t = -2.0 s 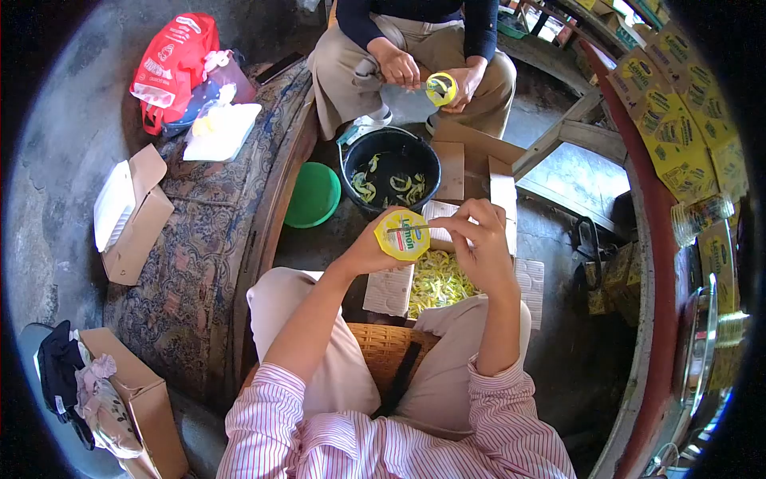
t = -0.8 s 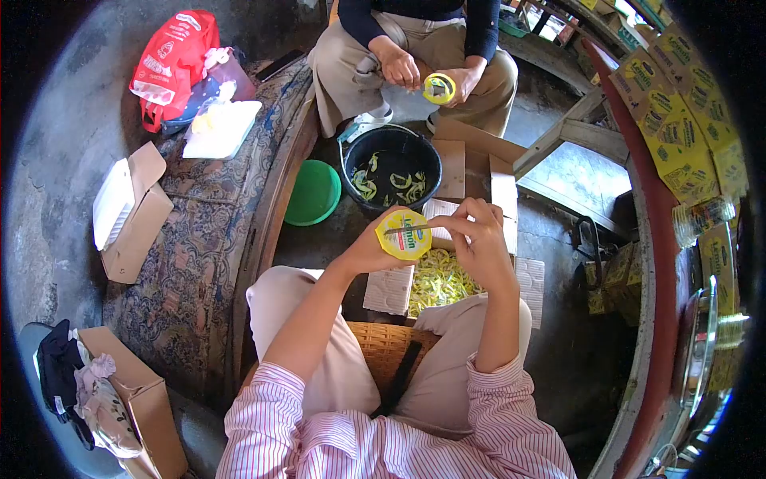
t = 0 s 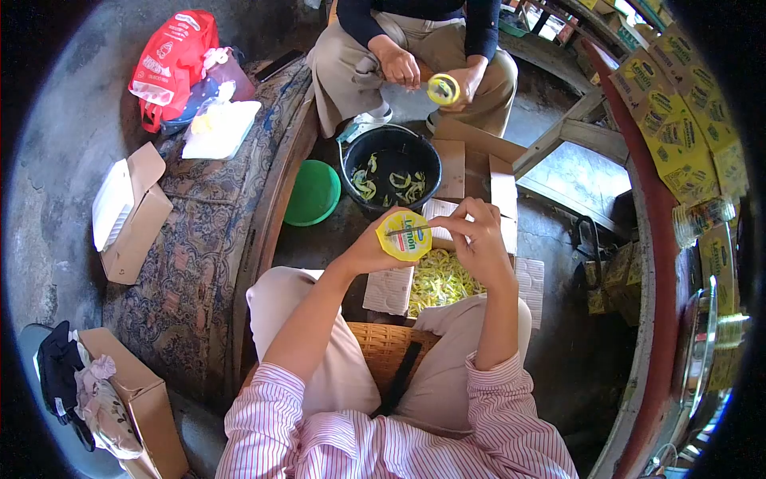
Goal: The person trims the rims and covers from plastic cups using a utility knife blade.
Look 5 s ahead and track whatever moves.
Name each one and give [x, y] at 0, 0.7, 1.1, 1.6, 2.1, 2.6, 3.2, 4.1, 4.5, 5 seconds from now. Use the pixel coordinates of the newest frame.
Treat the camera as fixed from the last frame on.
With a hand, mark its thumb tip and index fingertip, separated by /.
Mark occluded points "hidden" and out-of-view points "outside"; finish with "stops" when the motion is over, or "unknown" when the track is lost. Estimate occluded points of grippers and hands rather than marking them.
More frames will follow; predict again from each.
clear plastic cup with yellow cover: [405, 236] [406, 236] [405, 235] [399, 226] [379, 196] [380, 191] [392, 194] stops
utility knife blade: [414, 229] [417, 229] [419, 229] [466, 209] [528, 197] [532, 197] [527, 196] [525, 196] stops
left hand: [417, 265]/[417, 217] [415, 264]/[417, 220] [416, 263]/[416, 217] [414, 253]/[408, 209] [395, 210]/[381, 186] [393, 202]/[364, 175] [395, 207]/[383, 181] [391, 201]/[379, 192] stops
right hand: [452, 233]/[435, 224] [454, 233]/[434, 227] [458, 230]/[441, 225] [499, 216]/[491, 208] [536, 217]/[536, 208] [537, 216]/[540, 207] [536, 216]/[542, 206] [534, 216]/[540, 207] stops

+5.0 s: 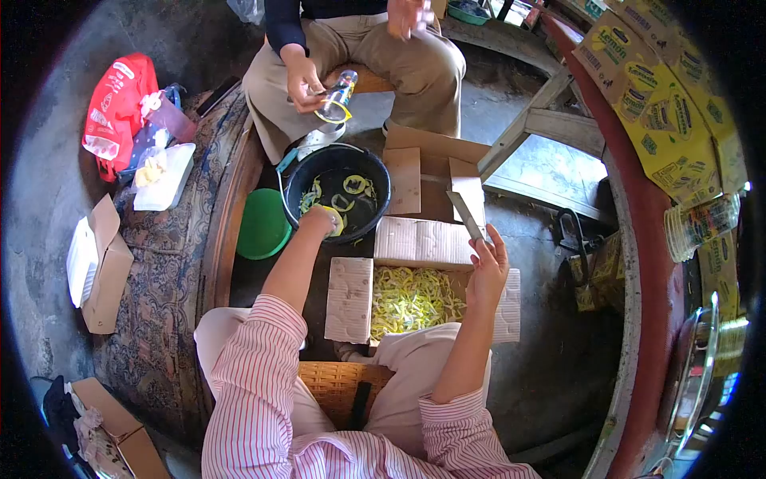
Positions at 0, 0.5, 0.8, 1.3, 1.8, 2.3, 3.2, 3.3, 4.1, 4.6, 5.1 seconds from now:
clear plastic cup with yellow cover: [334, 222] [332, 222] [316, 211] [290, 286] [286, 338] [318, 345] [326, 338] [322, 335] [292, 314] [288, 304] [285, 304]
utility knife blade: [467, 217] [463, 216] [474, 214] [416, 221] [368, 316] [353, 344] [350, 329] [344, 327] [374, 280] [359, 301] [363, 287]
cardboard box of yellow trimmings: [423, 298] [423, 298] [423, 298] [423, 298] [423, 298] [423, 298] [423, 298] [423, 298] [423, 298] [424, 296] [396, 301]
left hand: [336, 229]/[323, 220] [336, 227]/[323, 218] [328, 215]/[306, 204] [313, 311]/[276, 272] [317, 349]/[266, 320] [351, 361]/[300, 325] [350, 354]/[304, 321] [347, 352]/[303, 316] [319, 328]/[272, 299] [315, 316]/[272, 287] [313, 318]/[269, 286]
right hand: [479, 240]/[487, 225] [475, 238]/[485, 224] [480, 243]/[487, 230] [401, 269]/[408, 247] [364, 335]/[367, 330] [355, 357]/[359, 353] [359, 347]/[358, 340] [356, 344]/[355, 336] [375, 289]/[376, 286] [360, 309]/[364, 307] [329, 302]/[327, 302]

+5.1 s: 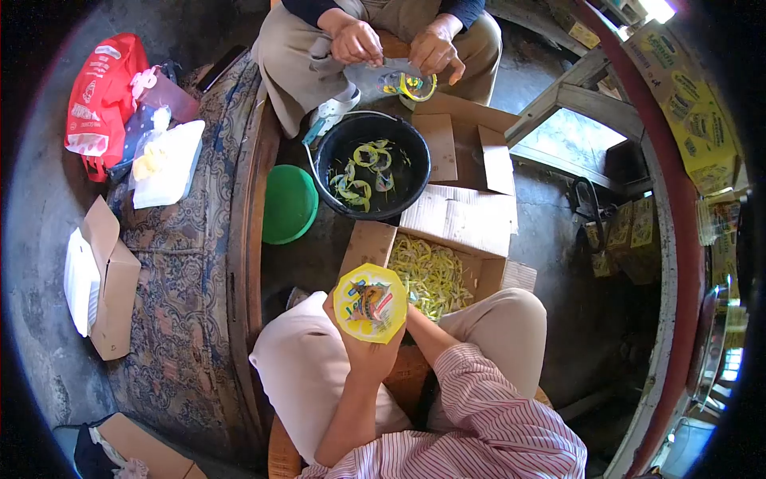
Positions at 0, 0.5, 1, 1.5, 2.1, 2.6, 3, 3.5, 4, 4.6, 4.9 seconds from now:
clear plastic cup with yellow cover: [370, 303] [389, 306] [447, 290] [321, 305] [261, 344] [414, 322] [467, 303] [472, 306] [469, 310] [465, 311] [479, 320]
utility knife blade: [413, 266] [446, 241] [504, 294] [518, 300] [642, 372] [605, 419] [536, 313] [532, 298] [512, 307] [508, 306] [519, 317]
cardboard box of yellow trimmings: [438, 275] [462, 315] stops
left hand: [404, 313]/[348, 284] [413, 328]/[371, 285] [463, 314]/[435, 266] [355, 306]/[297, 287] [304, 350]/[231, 333] [429, 340]/[395, 309] [471, 332]/[457, 278] [486, 328]/[463, 285] [482, 332]/[456, 289] [471, 333]/[473, 300] [484, 342]/[488, 310]
right hand: [369, 283]/[366, 283] [452, 266]/[453, 255] [498, 314]/[509, 305] [503, 328]/[516, 311] [623, 383]/[638, 373] [585, 431]/[599, 428] [531, 334]/[542, 327] [527, 313]/[535, 308] [512, 319]/[520, 318] [505, 322]/[513, 321] [514, 335]/[522, 332]

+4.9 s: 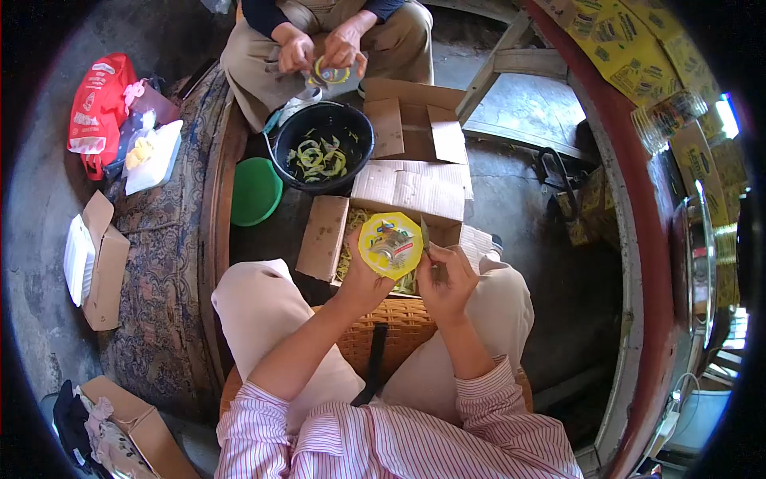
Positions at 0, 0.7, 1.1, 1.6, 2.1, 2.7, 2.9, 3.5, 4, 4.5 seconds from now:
left hand: [402, 269]/[397, 233] [401, 282]/[378, 227] [398, 289]/[379, 229] [398, 281]/[378, 222] [401, 276]/[372, 220] [401, 285]/[385, 228] [404, 285]/[383, 225] [402, 277]/[378, 225] [400, 272]/[391, 228] [401, 274]/[391, 227]

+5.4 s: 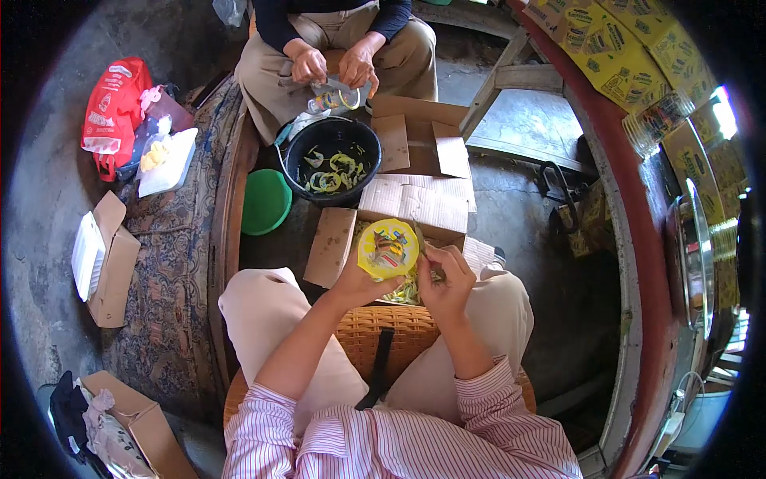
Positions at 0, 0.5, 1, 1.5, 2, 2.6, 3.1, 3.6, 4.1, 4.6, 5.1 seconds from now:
clear plastic cup with yellow cover: [388, 249] [391, 256] [397, 266] [388, 254] stops
left hand: [402, 280]/[392, 236] [403, 289]/[392, 241] [398, 303]/[399, 245] [409, 279]/[387, 228] [408, 278]/[404, 246] [407, 275]/[402, 240] [406, 274]/[404, 244] [411, 281]/[408, 247] [406, 284]/[403, 243] [404, 285]/[400, 241] [413, 279]/[387, 226]

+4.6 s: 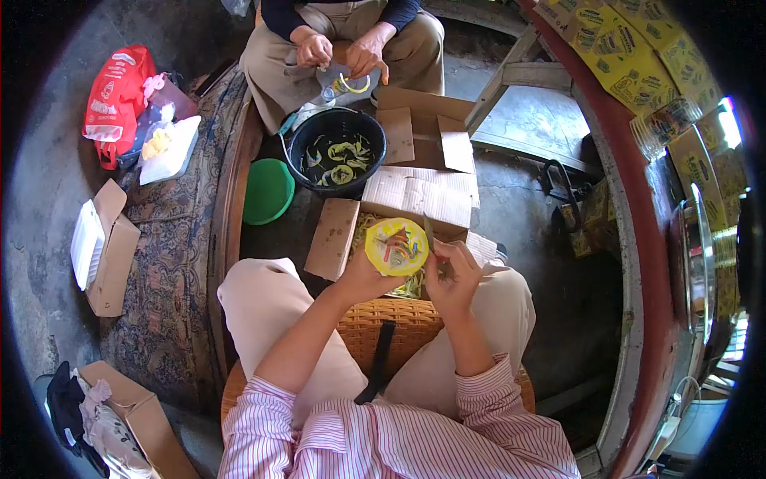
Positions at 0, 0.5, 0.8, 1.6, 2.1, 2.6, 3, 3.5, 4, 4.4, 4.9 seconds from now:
left hand: [409, 278]/[406, 233] [418, 271]/[392, 218] [408, 255]/[396, 222] [410, 266]/[406, 229] [416, 279]/[414, 236] [415, 268]/[406, 226] [414, 264]/[403, 225] [413, 267]/[397, 225] [411, 275]/[402, 228] [416, 291]/[410, 234] [414, 289]/[405, 230]

